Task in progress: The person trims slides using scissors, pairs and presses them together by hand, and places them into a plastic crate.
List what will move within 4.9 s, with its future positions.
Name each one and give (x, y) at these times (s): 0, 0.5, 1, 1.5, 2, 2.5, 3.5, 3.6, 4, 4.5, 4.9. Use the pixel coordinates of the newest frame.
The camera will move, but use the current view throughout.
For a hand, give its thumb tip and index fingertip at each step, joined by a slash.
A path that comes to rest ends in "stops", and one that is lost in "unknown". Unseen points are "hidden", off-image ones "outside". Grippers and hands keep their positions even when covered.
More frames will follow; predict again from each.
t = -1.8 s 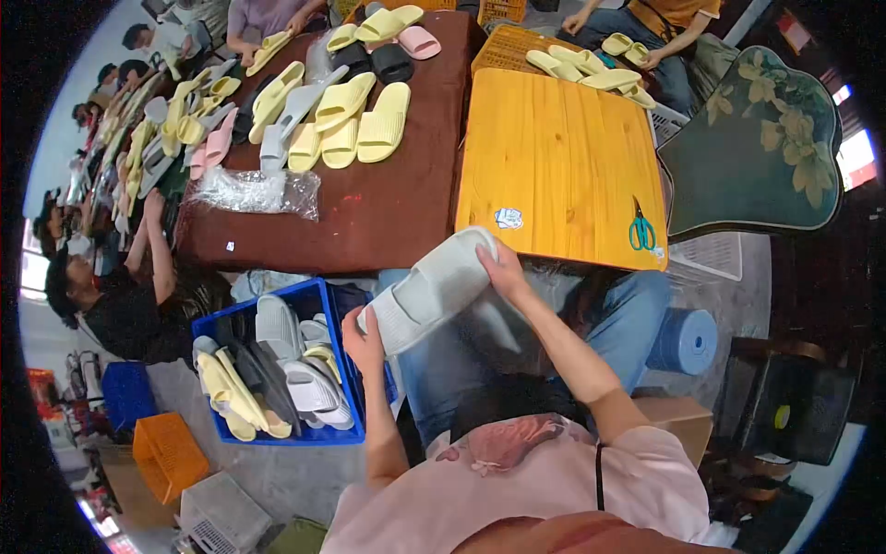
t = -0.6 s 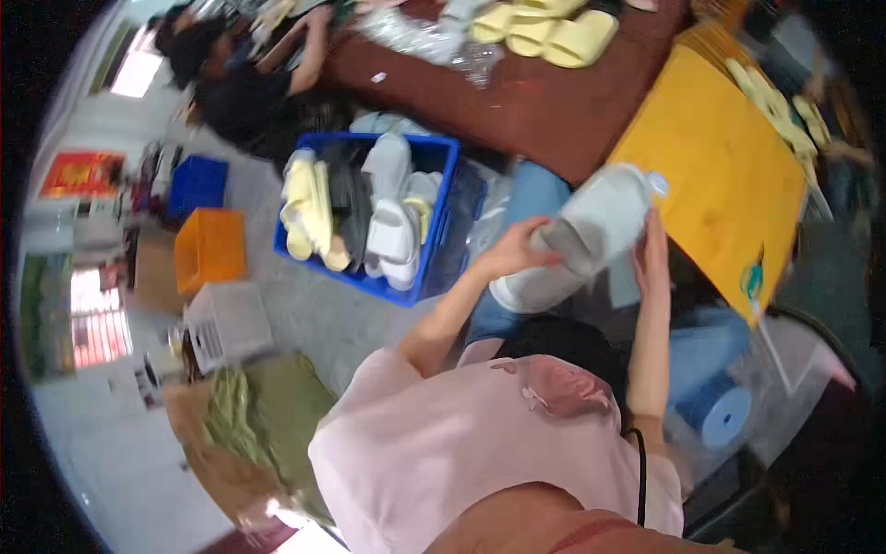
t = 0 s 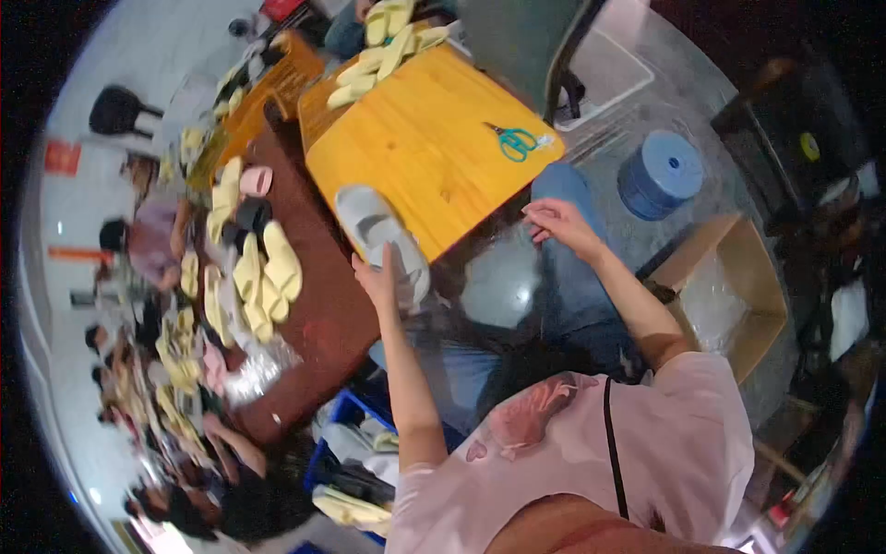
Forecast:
nested pair of light grey slides: (382, 245) (361, 239) (342, 244) (339, 246) (370, 237) (378, 241) stops
black slide: hidden hidden hidden hidden (659, 26) (636, 245) (390, 190) stops
black slide: hidden (558, 66) (558, 66) (571, 57) (673, 13) (643, 146) (467, 161) stops
teal-handled scissors: (512, 140) (512, 140) (512, 140) (512, 140) (512, 140) (512, 140) (504, 138) (504, 133) (505, 164) (484, 231) (502, 189)
left hand: (385, 245)/(359, 251) (420, 230)/(395, 215) (420, 233)/(391, 221) (417, 236)/(390, 219) (449, 205)/(415, 187) (585, 184)/(584, 179) (422, 214)/(437, 214) (425, 205)/(439, 209) (447, 207)/(444, 206) (441, 210)/(443, 213) (440, 228)/(444, 232)
right hand: (532, 212)/(525, 213) (582, 128)/(577, 129) (550, 71)/(558, 70) (566, 54)/(569, 52) (716, 24)/(710, 15) (736, 97)/(710, 61) (514, 144)/(518, 131) (514, 138)/(519, 138) (509, 169)/(503, 172) (470, 217)/(479, 238) (495, 182)/(496, 187)

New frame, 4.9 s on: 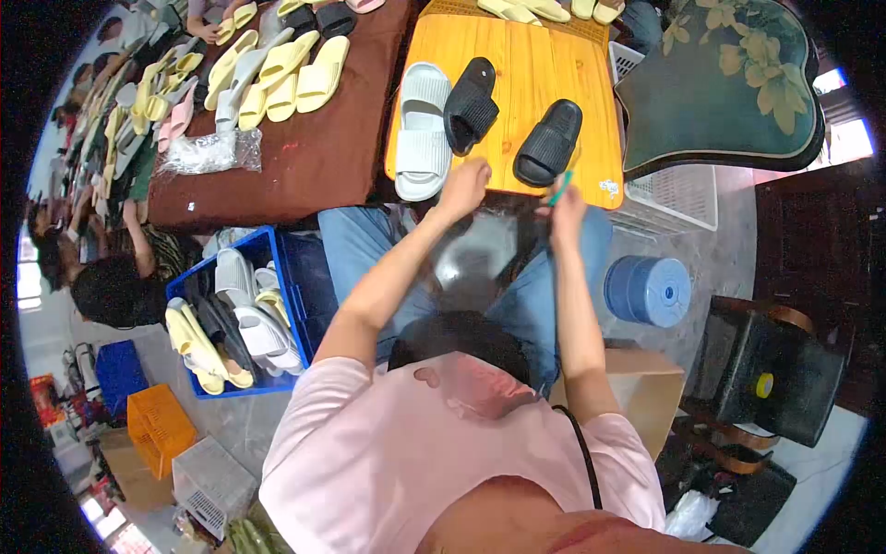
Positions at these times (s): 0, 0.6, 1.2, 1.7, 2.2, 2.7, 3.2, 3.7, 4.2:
black slide: (471, 105) (471, 105) (511, 112) (552, 125) (538, 125) stops
black slide: (548, 143) (548, 143) (547, 148) (491, 135) (503, 148) stops
teal-handled scissors: (561, 188) (600, 159) (605, 167) stops
left hand: (487, 168)/(484, 173) (490, 161)/(484, 147) (504, 131)/(488, 131) (534, 128)/(528, 99) (539, 174)/(542, 147) stops
right hand: (560, 179)/(555, 182) (585, 160)/(599, 158) (523, 162)/(538, 153) (533, 147)/(532, 144) (572, 157)/(573, 159) (564, 164)/(568, 161) (577, 151)/(577, 150) (617, 193)/(621, 196) (570, 159)/(568, 155)

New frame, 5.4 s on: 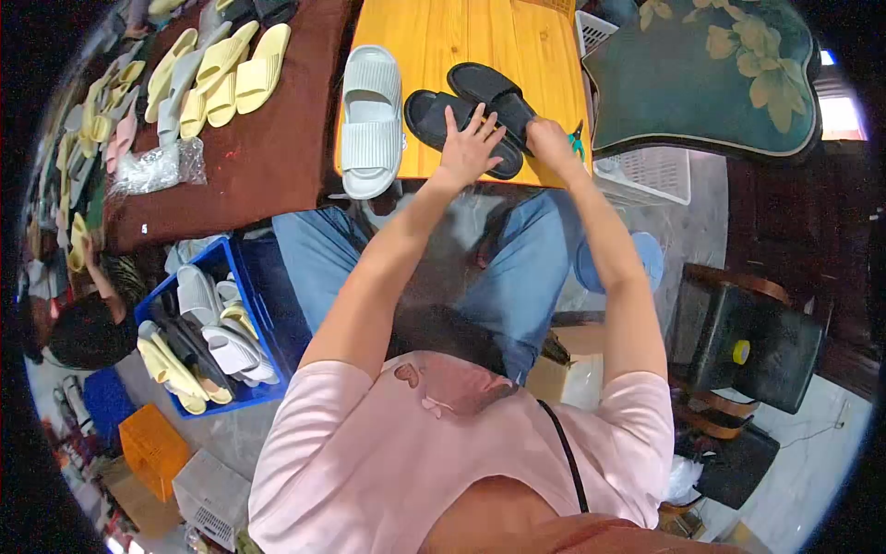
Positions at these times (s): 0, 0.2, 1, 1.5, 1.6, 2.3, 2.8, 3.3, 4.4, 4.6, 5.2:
black slide: (494, 104) (497, 104) (530, 210) (489, 197) (488, 192) (480, 243) (389, 273) (372, 283) (179, 347) (180, 334) (181, 321)
black slide: (461, 133) (460, 133) (456, 146) (454, 158) (456, 153) (451, 224) (369, 270) (358, 284) (170, 356) (171, 344) (170, 322)
left hand: (501, 159)/(504, 128) (498, 157)/(502, 125) (456, 145)/(439, 111) (459, 156)/(427, 122) (460, 156)/(424, 119) (447, 221)/(398, 202) (301, 229)/(310, 234) (305, 258)/(311, 264) (205, 338)/(160, 342) (204, 330)/(168, 343) (200, 320)/(167, 336)
right hand: (533, 136)/(534, 136) (527, 107)/(530, 112) (547, 205)/(556, 200) (490, 187)/(508, 156) (507, 183)/(541, 159) (551, 252)/(523, 233) (492, 266)/(449, 226) (434, 250)/(416, 225) (361, 225)/(356, 227) (381, 224)/(375, 226) (390, 226)/(391, 227)

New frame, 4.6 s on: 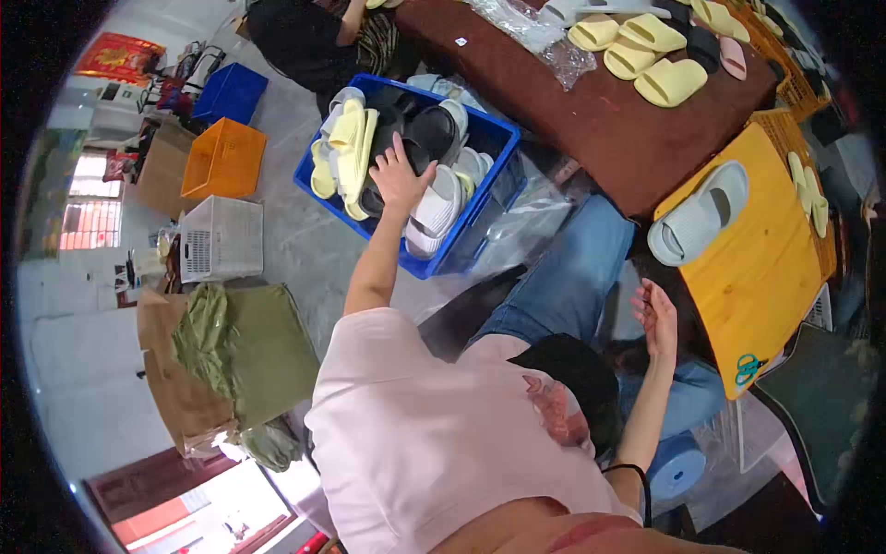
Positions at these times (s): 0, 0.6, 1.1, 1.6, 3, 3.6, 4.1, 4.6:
black slide: (419, 144) (430, 139) (426, 162) stops
black slide: (400, 138) (418, 125) (407, 145) stops
pale yellow slide: hidden hidden hidden hidden (765, 376) (724, 444) (772, 272) (751, 253)
pale yellow slide: hidden hidden hidden hidden (748, 380) (729, 479) (750, 364) (733, 315)
left hand: (435, 165)/(394, 134) (442, 157)/(402, 128) (662, 270)/(680, 240) (731, 392)/(758, 368) (731, 386)/(757, 367) (751, 424)/(734, 432) (762, 248)/(769, 289) (722, 262)/(711, 268)
right hand: (656, 288)/(644, 280) (652, 293)/(645, 290) (721, 397)/(719, 388) (729, 411)/(743, 416) (773, 404)/(775, 397) (734, 496)/(747, 480) (734, 385)/(752, 366) (745, 366)/(754, 376)

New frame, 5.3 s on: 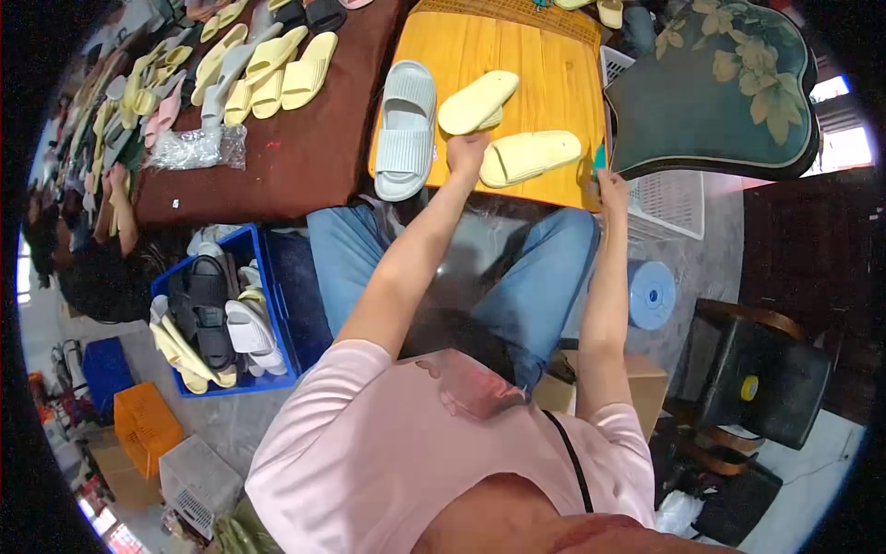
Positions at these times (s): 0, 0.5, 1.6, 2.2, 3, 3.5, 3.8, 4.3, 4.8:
teal-handled scissors: (601, 159) (528, 160) (515, 163) (600, 172) (592, 171) stops
pale yellow slide: (478, 102) (478, 102) (478, 102) (478, 102) (478, 101) (502, 129) (468, 193) (446, 220) (426, 222)
left hand: (485, 131)/(480, 136) (473, 131)/(475, 133) (473, 137)/(473, 140) (465, 149)/(467, 151) (487, 130)/(466, 107) (495, 167)/(494, 104) (463, 232)/(470, 166) (445, 260)/(452, 198) (425, 252)/(411, 203)
right hand: (597, 168)/(594, 174) (521, 168)/(551, 157) (516, 176)/(536, 159) (592, 169)/(610, 185) (512, 147)/(527, 139) (564, 153)/(565, 150) (528, 182)/(531, 175) (503, 208)/(504, 203) (515, 238)/(518, 245)

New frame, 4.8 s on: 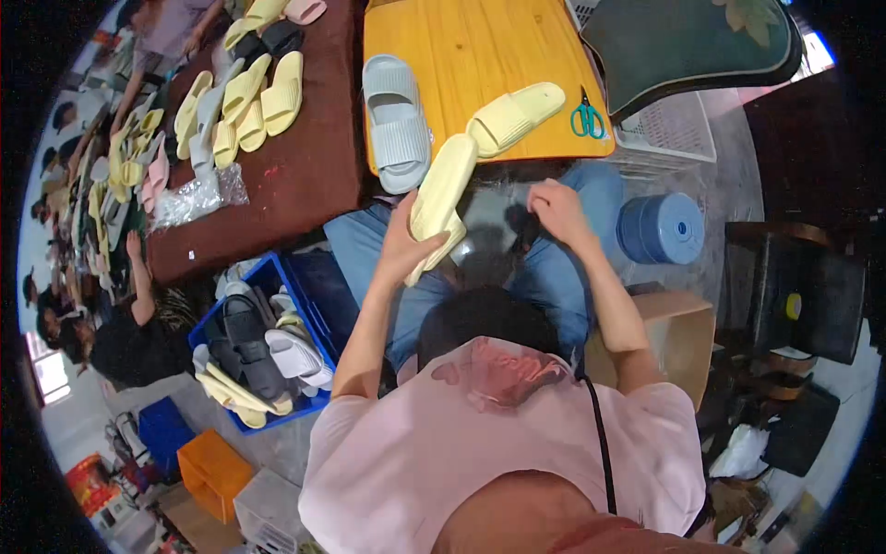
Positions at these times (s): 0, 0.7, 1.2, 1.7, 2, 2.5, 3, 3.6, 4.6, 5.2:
pale yellow slide: (440, 205) (461, 98) (465, 110) (420, 127) (471, 92) (467, 104) stops
pale yellow slide: (515, 119) (556, 129) (555, 131) (551, 120) (551, 120) (517, 117) (510, 139) stops
left hand: (446, 234)/(420, 190) (441, 91)/(474, 90) (459, 131)/(446, 116) (405, 152)/(387, 131) (471, 110)/(453, 83) (536, 153)/(546, 132) (523, 157)/(531, 138) (523, 156)/(533, 136) (523, 161)/(533, 137) (518, 168)/(492, 124)
right hand: (532, 199)/(536, 205) (544, 152)/(555, 144) (559, 156)/(567, 135) (459, 121)/(479, 94) (494, 228)/(498, 220) (581, 160)/(581, 156) (552, 117)/(552, 116) (547, 124)/(548, 122) (608, 118)/(611, 121) (569, 116)/(571, 116)

